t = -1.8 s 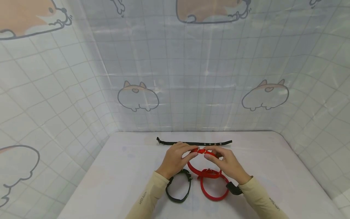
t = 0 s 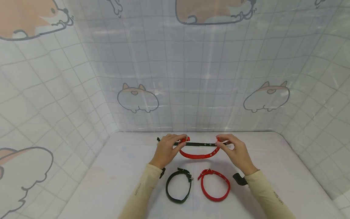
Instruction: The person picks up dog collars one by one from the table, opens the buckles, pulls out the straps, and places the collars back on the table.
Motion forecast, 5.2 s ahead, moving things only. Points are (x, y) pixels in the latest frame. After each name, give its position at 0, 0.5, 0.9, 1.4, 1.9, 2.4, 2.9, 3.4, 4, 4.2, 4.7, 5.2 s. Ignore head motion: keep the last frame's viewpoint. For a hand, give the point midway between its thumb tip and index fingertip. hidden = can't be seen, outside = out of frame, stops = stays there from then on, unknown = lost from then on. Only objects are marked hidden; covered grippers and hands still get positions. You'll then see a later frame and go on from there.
dark green dog collar: (178, 201) (178, 201) (178, 201) (178, 201) (178, 201) (178, 201) (178, 201) (175, 206) (174, 198) (175, 195) (180, 188) (183, 187)
left hand: (182, 141) (175, 138) (172, 138) (160, 143) (151, 148) (154, 147) (176, 172) (176, 177) (175, 170) (175, 166) (178, 161) (182, 162)
right hand: (212, 142) (215, 142) (216, 143) (225, 151) (232, 163) (231, 158) (227, 156) (227, 155) (219, 156) (213, 159) (199, 165) (191, 164)

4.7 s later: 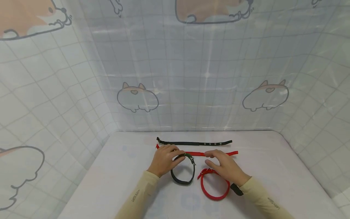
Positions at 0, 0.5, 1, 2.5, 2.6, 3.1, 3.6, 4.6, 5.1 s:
dark green dog collar: (183, 183) (186, 182) (188, 180) (190, 176) (190, 175) (190, 174) (191, 173) (194, 170) (195, 169)
left hand: (180, 157) (185, 158) (188, 160) (192, 161) (192, 160) (192, 160) (190, 159) (193, 159) (195, 159)
right hand: (201, 160) (193, 160) (192, 163) (196, 161) (196, 160) (195, 162) (199, 159) (199, 156) (200, 156)

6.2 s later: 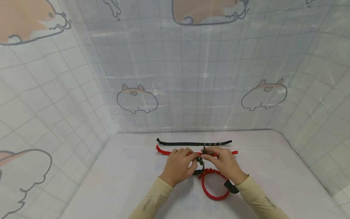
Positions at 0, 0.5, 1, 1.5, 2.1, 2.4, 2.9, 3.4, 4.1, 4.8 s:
dark green dog collar: (196, 172) (195, 174) (195, 174) (196, 173) (197, 171) (199, 172) (201, 173) (202, 175) (201, 178) (200, 178)

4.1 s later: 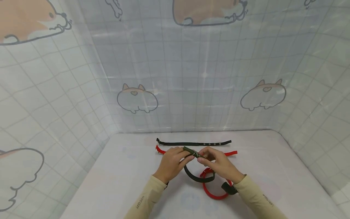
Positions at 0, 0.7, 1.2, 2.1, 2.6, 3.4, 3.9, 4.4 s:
dark green dog collar: (199, 179) (198, 179) (198, 180) (197, 178) (194, 174) (192, 163) (192, 162) (195, 162)
left hand: (188, 158) (188, 157) (189, 157) (190, 154) (180, 147) (172, 145) (165, 148) (152, 153)
right hand: (194, 160) (194, 158) (195, 157) (196, 157) (200, 153) (210, 148) (218, 149) (231, 160)

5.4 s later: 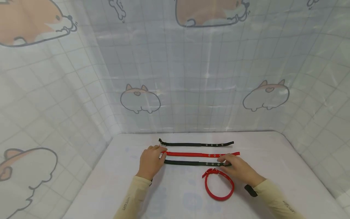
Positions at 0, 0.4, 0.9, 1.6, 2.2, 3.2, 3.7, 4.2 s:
red dog collar: (219, 199) (220, 196) (220, 202) (214, 190) (203, 172) (199, 174) (200, 176) (198, 178)
left hand: (160, 153) (171, 153) (173, 155) (177, 155) (194, 156) (196, 160) stops
right hand: (216, 167) (210, 170) (208, 177) (208, 163) (202, 159) (199, 160) (199, 163) (198, 164)

